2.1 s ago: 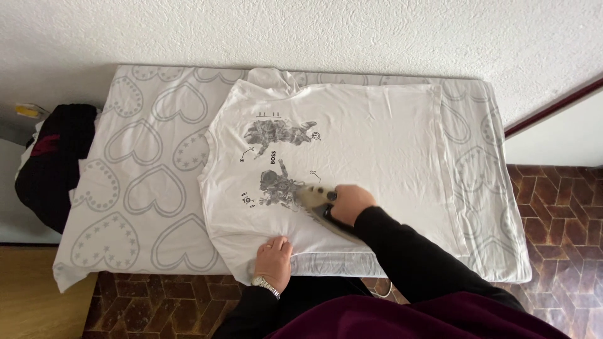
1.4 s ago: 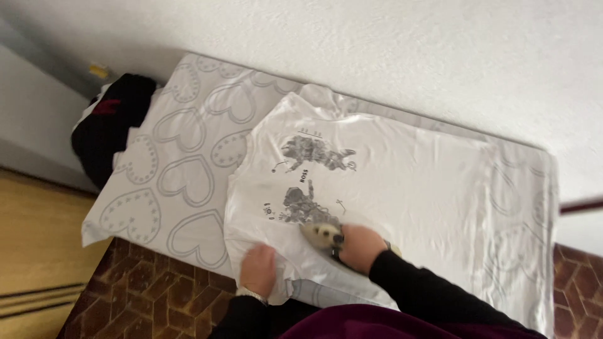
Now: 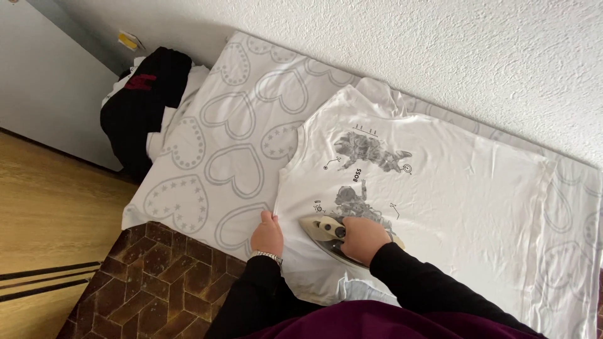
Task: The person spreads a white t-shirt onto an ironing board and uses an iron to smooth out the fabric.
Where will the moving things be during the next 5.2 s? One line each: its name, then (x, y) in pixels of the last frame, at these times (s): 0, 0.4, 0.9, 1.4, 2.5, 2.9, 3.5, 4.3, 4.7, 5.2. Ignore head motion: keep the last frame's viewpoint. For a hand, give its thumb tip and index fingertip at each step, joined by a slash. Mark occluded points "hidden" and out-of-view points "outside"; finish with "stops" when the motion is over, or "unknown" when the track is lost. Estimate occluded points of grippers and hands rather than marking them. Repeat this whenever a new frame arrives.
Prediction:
beige steam iron: (348, 239) (356, 240) (441, 304) (378, 251) (328, 215) (334, 229) (328, 227) (348, 194) (344, 191) (323, 201)
left hand: (276, 218)/(271, 221) (276, 218)/(272, 220) (277, 217)/(273, 221) (280, 212)/(275, 218) (276, 211)/(272, 215) (277, 211)/(272, 214) (277, 243)/(269, 235) (285, 173)/(282, 170) stops
right hand: (344, 241)/(347, 230) (356, 245)/(360, 237) (444, 310)/(449, 301) (370, 257)/(377, 246) (330, 218)/(329, 211) (337, 233)/(334, 223) (328, 231)/(328, 223) (350, 193)/(348, 183) (346, 189)/(342, 181) (320, 204)/(320, 199)

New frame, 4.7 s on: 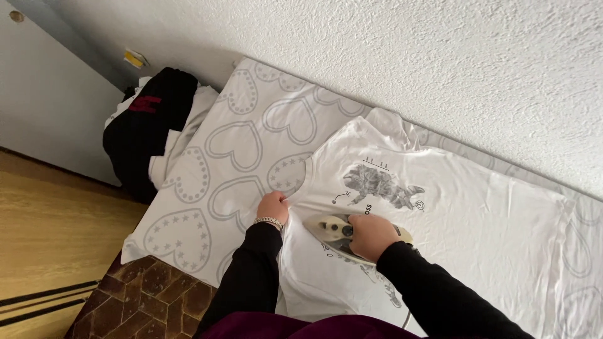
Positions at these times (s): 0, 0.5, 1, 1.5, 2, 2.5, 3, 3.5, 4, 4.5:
beige steam iron: (354, 236) (332, 246) (335, 247) (336, 249) (346, 242) (334, 235) (333, 254) (346, 273) (334, 270) (332, 279)
left hand: (287, 202)/(285, 202) (287, 202)/(284, 201) (285, 200)/(285, 202) (287, 203)/(284, 201) (287, 202)/(284, 201) (288, 202)/(285, 200) (279, 222)/(293, 216) (283, 265)/(292, 242) (274, 268)/(282, 237) (273, 267)/(281, 235)
right hand: (356, 236)/(352, 225) (329, 250)/(328, 244) (336, 251)/(334, 246) (335, 253)/(336, 247) (344, 247)/(346, 235) (335, 235)/(338, 227) (331, 254)/(333, 252) (347, 276)/(346, 269) (331, 274)/(333, 267) (332, 279)/(333, 274)

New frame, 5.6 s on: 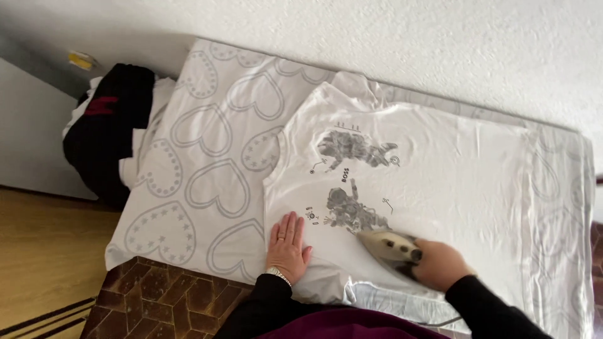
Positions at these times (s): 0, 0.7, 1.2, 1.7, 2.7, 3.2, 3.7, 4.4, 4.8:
beige steam iron: (413, 258) (389, 271) (474, 293) (448, 231) (402, 206) (391, 174) (373, 174) (355, 175) (320, 175)
left hand: (311, 249)/(302, 219) (311, 249)/(302, 220) (333, 259)/(333, 230) (362, 295)/(374, 279) (349, 254)/(354, 243) (318, 188)/(317, 163) (295, 162)/(298, 141) (280, 146)/(291, 138) (272, 148)/(286, 129)
right hand: (414, 269)/(414, 256) (387, 276)/(390, 267) (473, 292)/(478, 287) (457, 231)/(451, 224) (399, 208)/(399, 203) (395, 172)/(391, 167) (374, 173)/(374, 168) (345, 166)/(360, 168) (309, 160)/(326, 165)

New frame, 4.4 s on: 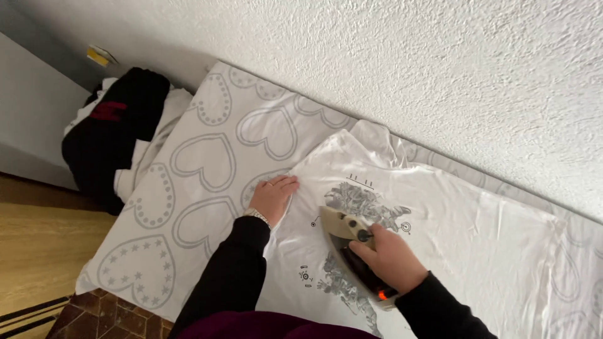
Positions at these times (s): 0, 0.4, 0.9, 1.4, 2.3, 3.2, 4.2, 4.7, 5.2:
beige steam iron: (361, 255) (322, 245) (299, 247) (310, 238) (325, 243) (331, 283) (432, 279) (448, 235) (436, 240)
left hand: (285, 195)/(297, 187) (276, 194)/(294, 175) (275, 191)/(292, 169) (275, 194)/(295, 174) (267, 199)/(289, 167) (281, 192)/(295, 182) (327, 206)/(337, 192) (353, 178)/(353, 163) (340, 145)/(336, 130)
right hand: (352, 244)/(368, 246) (313, 227)/(331, 232) (284, 227)/(296, 242) (297, 213)/(305, 231) (312, 226)/(319, 229) (313, 287)/(331, 278) (419, 270)/(434, 275) (435, 229)/(456, 226) (423, 247)/(439, 235)

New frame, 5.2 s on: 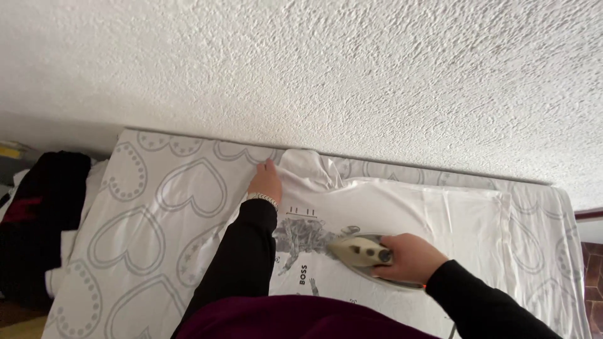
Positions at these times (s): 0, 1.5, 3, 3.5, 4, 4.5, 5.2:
beige steam iron: (383, 261) (313, 220) (270, 244) (273, 231) (274, 233) (275, 291) (269, 287)
white printed t-shirt: (371, 268) (369, 259) (361, 261) (362, 257) (366, 258) stops
left hand: (277, 179)/(269, 165) (247, 196)/(240, 196) (236, 219)/(233, 218) (233, 217)/(231, 217) stops
right hand: (372, 273)/(385, 253) (298, 221)/(318, 205) (250, 224)/(274, 223) (256, 214)/(279, 215) (254, 212)/(278, 214) (256, 285)/(273, 277) (251, 282)/(266, 268)

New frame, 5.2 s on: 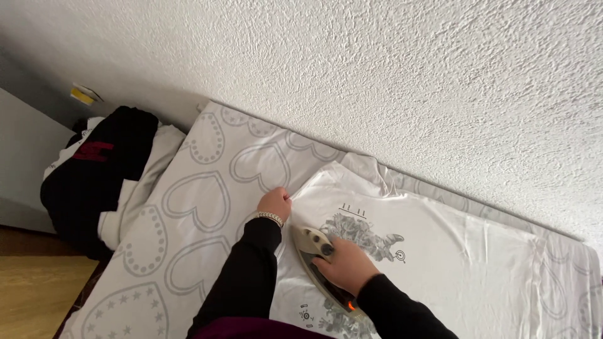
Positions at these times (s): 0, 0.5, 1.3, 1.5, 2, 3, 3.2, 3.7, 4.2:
beige steam iron: (330, 269) (357, 226) (346, 239) (357, 259) (445, 298) (321, 304) (316, 288) outside outside
white printed t-shirt: (401, 269) (402, 268) (401, 269) (402, 272) (402, 276) (401, 290) stops
left hand: (288, 200)/(287, 202) (290, 200)/(287, 201) (290, 200)/(287, 201) (289, 199)/(286, 202) (297, 204)/(288, 201) (265, 298)/(269, 273) (263, 299)/(267, 274) (261, 296)/(264, 269) (258, 290)/(267, 267)
right hand: (316, 260)/(328, 252) (340, 211)/(362, 211) (330, 233)/(347, 228) (343, 257)/(356, 253) (433, 303)/(438, 286) (310, 286)/(324, 293) (304, 268)/(315, 277) (309, 327)/(323, 325) (330, 320)/(337, 334)

